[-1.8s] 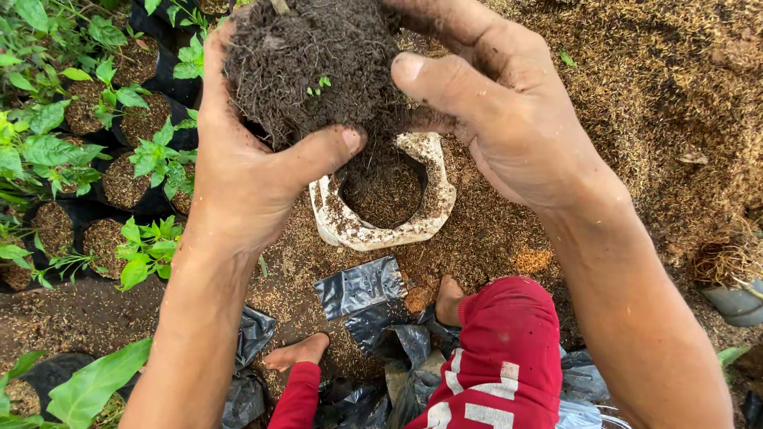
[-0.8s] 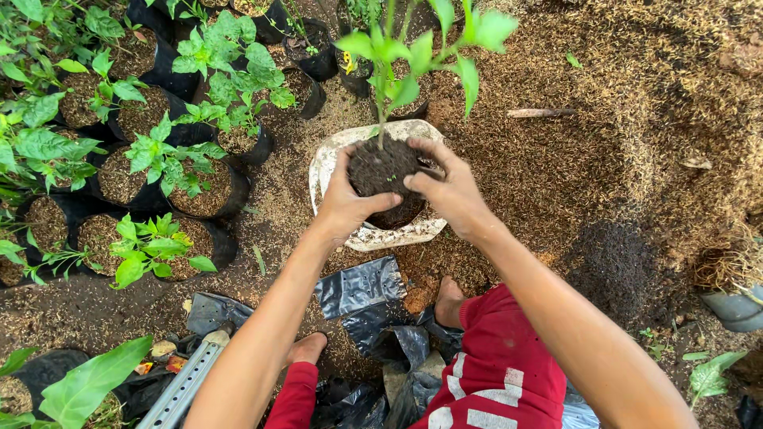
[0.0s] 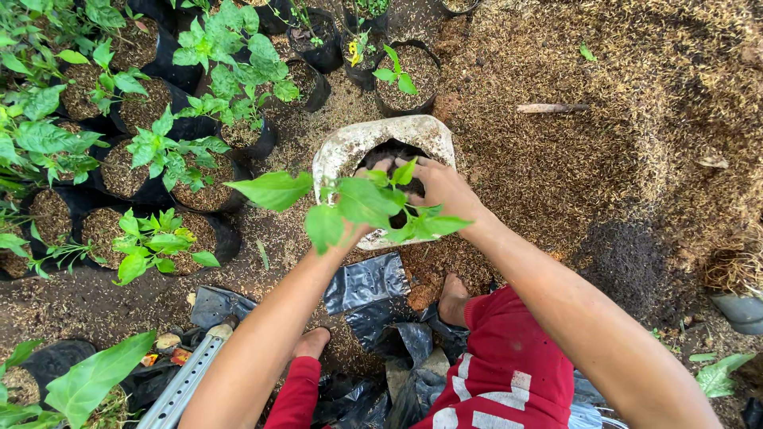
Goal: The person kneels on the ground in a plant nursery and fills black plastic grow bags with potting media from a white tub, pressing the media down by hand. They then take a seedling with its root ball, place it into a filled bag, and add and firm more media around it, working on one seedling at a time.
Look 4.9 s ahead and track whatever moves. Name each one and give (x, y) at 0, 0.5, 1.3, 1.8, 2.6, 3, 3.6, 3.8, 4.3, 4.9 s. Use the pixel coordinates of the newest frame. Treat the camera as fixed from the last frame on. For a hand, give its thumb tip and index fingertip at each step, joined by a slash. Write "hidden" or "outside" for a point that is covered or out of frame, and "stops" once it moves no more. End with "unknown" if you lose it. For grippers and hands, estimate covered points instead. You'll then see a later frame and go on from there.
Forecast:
leafy seedling with root ball: (381, 197) (405, 228) (440, 202) (443, 203) (448, 199) (436, 194) (422, 191) (422, 171) (414, 199) (414, 199)
black plastic grow bag with potting media: (391, 173) (391, 173) (391, 173) (391, 173) (391, 173) (391, 173) (391, 173) (392, 185) (401, 205) (435, 205)
left hand: (396, 202)/(397, 170) (383, 207)/(398, 163) (396, 208)/(400, 165) (401, 207)/(388, 178) (400, 208)/(383, 181) (400, 206)/(383, 184) (397, 197)/(390, 180) (392, 204)/(384, 192) (359, 191)/(336, 173) (383, 260)/(377, 261)
right hand: (406, 198)/(399, 162) (409, 194)/(407, 158) (421, 190)/(415, 174) (410, 193)/(404, 169) (405, 188)/(399, 157) (425, 156)/(400, 158) (432, 166)/(402, 164) (410, 187)/(400, 162) (427, 197)/(452, 183) (429, 207)/(447, 171)

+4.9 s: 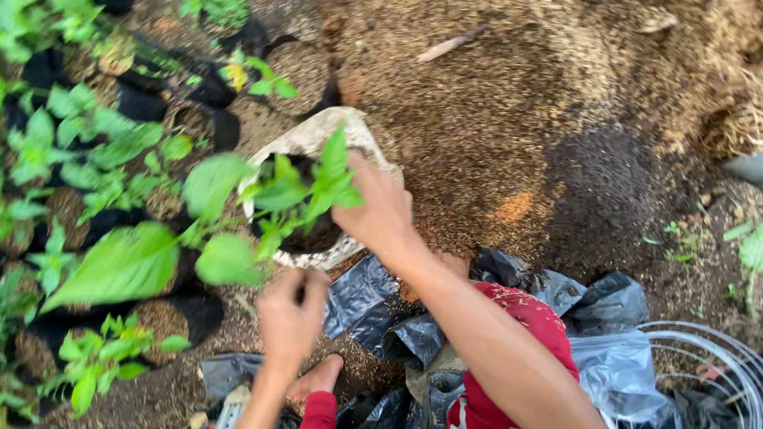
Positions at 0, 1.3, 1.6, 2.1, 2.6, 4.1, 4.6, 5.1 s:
black plastic grow bag with potting media: (298, 209) (374, 114) (374, 114) (374, 114) (374, 114) (277, 198) (287, 197) (269, 189)
short wooden stick: (452, 44) (452, 44) (452, 44) outside outside stops
left hand: (320, 272)/(317, 275) (514, 153)/(520, 78) (479, 155)/(462, 123) (421, 1)/(373, 1) (447, 85)/(442, 80) (258, 210)/(243, 202) (281, 201)/(271, 194) (309, 223)/(288, 202)
right hand: (340, 199)/(339, 153) (394, 116)/(403, 90) (392, 108)/(401, 86) (414, 89)/(421, 71) (423, 92)/(433, 72) (322, 204)/(303, 179) (329, 199)/(314, 181) (318, 200)/(306, 177)

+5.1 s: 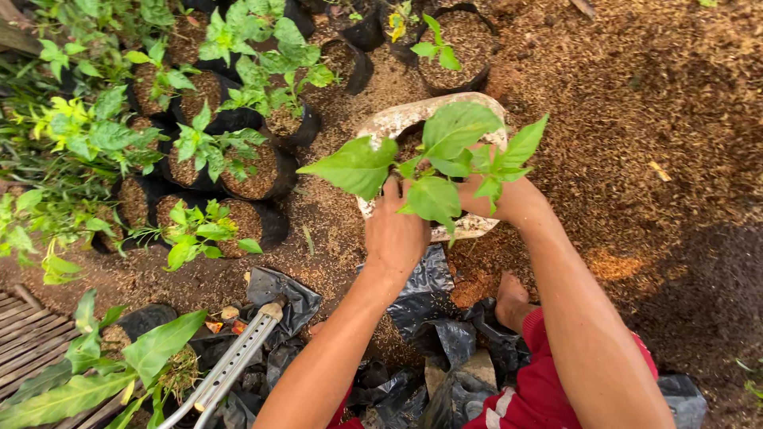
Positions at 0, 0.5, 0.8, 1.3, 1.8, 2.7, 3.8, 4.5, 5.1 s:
black plastic grow bag with potting media: (423, 173) (427, 179) (432, 186) (456, 184) (533, 168) (464, 178) (437, 182) (439, 179) (432, 174)
left hand: (423, 211)/(412, 183) (441, 222)/(449, 208) (406, 207)/(398, 189) (450, 302)/(450, 288) (584, 237)/(627, 183) (538, 285)/(536, 258) (414, 181)/(444, 158) (436, 155)/(436, 143) (406, 175)/(415, 151)
right hand: (439, 192)/(434, 164) (430, 188)/(437, 173) (451, 195)/(451, 154) (453, 203)/(454, 177) (483, 182)/(488, 155) (465, 182)/(466, 145) (463, 158)/(453, 134) (458, 171)/(460, 129) (448, 178)/(457, 160)

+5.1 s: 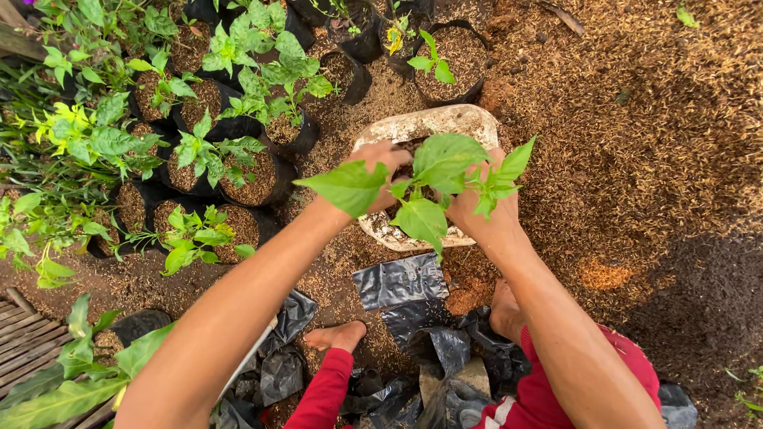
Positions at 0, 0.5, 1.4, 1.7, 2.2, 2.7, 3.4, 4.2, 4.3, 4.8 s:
left hand: (401, 184)/(409, 162) (395, 215)/(398, 202) (430, 152)/(430, 155) (403, 170)/(399, 169) (394, 212)/(403, 206) (430, 231)/(433, 229) (474, 202)/(474, 205) (415, 231)/(419, 214) (397, 221)/(401, 200) (397, 180)/(400, 172)
right hand: (441, 188)/(450, 171) (451, 199)/(460, 183) (448, 189)/(458, 163) (453, 186)/(467, 162) (465, 192)/(483, 153) (455, 192)/(464, 165) (471, 188)/(469, 172) (448, 189)/(456, 155) (449, 192)/(458, 167) (450, 196)/(464, 170)

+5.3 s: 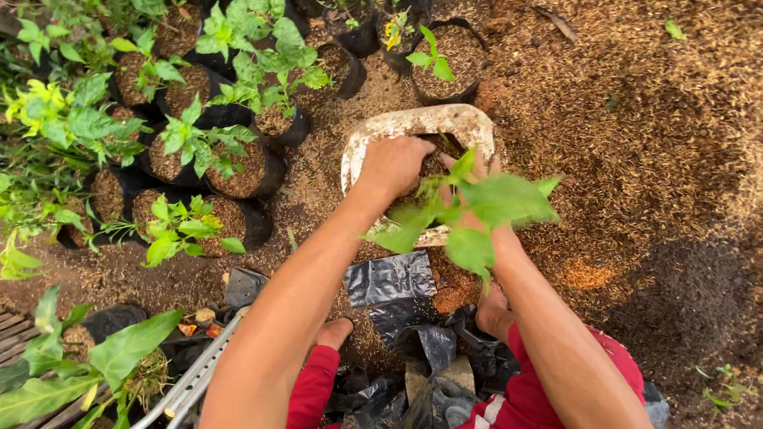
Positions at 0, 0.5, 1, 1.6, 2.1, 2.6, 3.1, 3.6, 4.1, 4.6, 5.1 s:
leafy seedling with root ball: (465, 209) (465, 209) (465, 209) (465, 209) (465, 209) (437, 160) (464, 175) (443, 159) (428, 125) (426, 129) (405, 141)
black plastic grow bag with potting media: (427, 173) (421, 187) (421, 186) (413, 185) (418, 177) (415, 178) (412, 176) (415, 183) (409, 168) (409, 170) (407, 177)
left hand: (414, 161)/(430, 153) (447, 130)/(441, 124) (418, 154)/(424, 152) (398, 186)/(395, 178) (394, 231)/(411, 217) (414, 242)/(409, 227) (419, 236)/(427, 221) (388, 223)/(395, 210) (423, 228)/(420, 220) (422, 240)/(416, 231) (400, 222)/(401, 224)
right hand: (446, 184)/(450, 156) (444, 196)/(454, 169) (452, 196)/(454, 161) (441, 200)/(443, 170) (448, 209)/(464, 185) (446, 207)/(455, 226) (448, 201)/(453, 201) (450, 199)/(460, 203) (438, 199)/(453, 219) (447, 197)/(455, 209) (451, 185)/(457, 199)

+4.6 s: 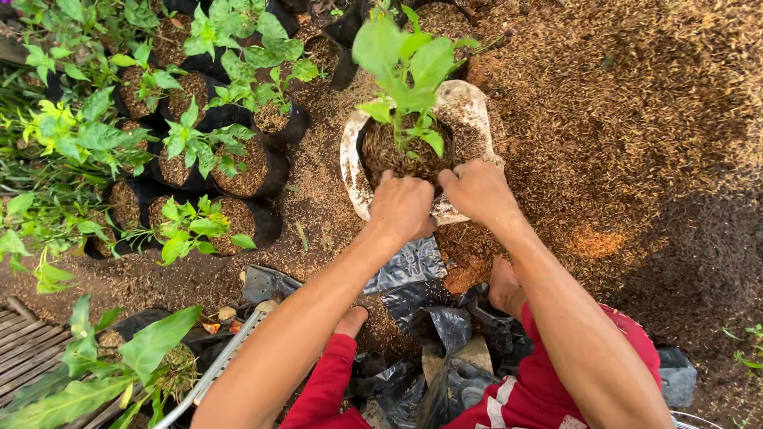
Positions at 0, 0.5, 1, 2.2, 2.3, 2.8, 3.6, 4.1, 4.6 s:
leafy seedling with root ball: (403, 93) (385, 108) (373, 89) (382, 132) (373, 119) (361, 156) (346, 120) (346, 120) (362, 116)
left hand: (424, 218)/(418, 209) (400, 202)/(401, 203) (429, 196)/(414, 194) (427, 223)/(425, 218) (439, 220)/(430, 208) (398, 208)/(398, 207) (398, 189)/(393, 166) (406, 185)/(407, 175) (353, 155)/(349, 143)
right hand: (444, 172)/(455, 184) (447, 158)/(455, 173) (437, 173)/(461, 192) (455, 161)/(464, 174) (448, 161)/(465, 174) (434, 189)/(451, 215) (423, 171)/(420, 152) (441, 148)/(481, 107) (441, 146)/(462, 130)

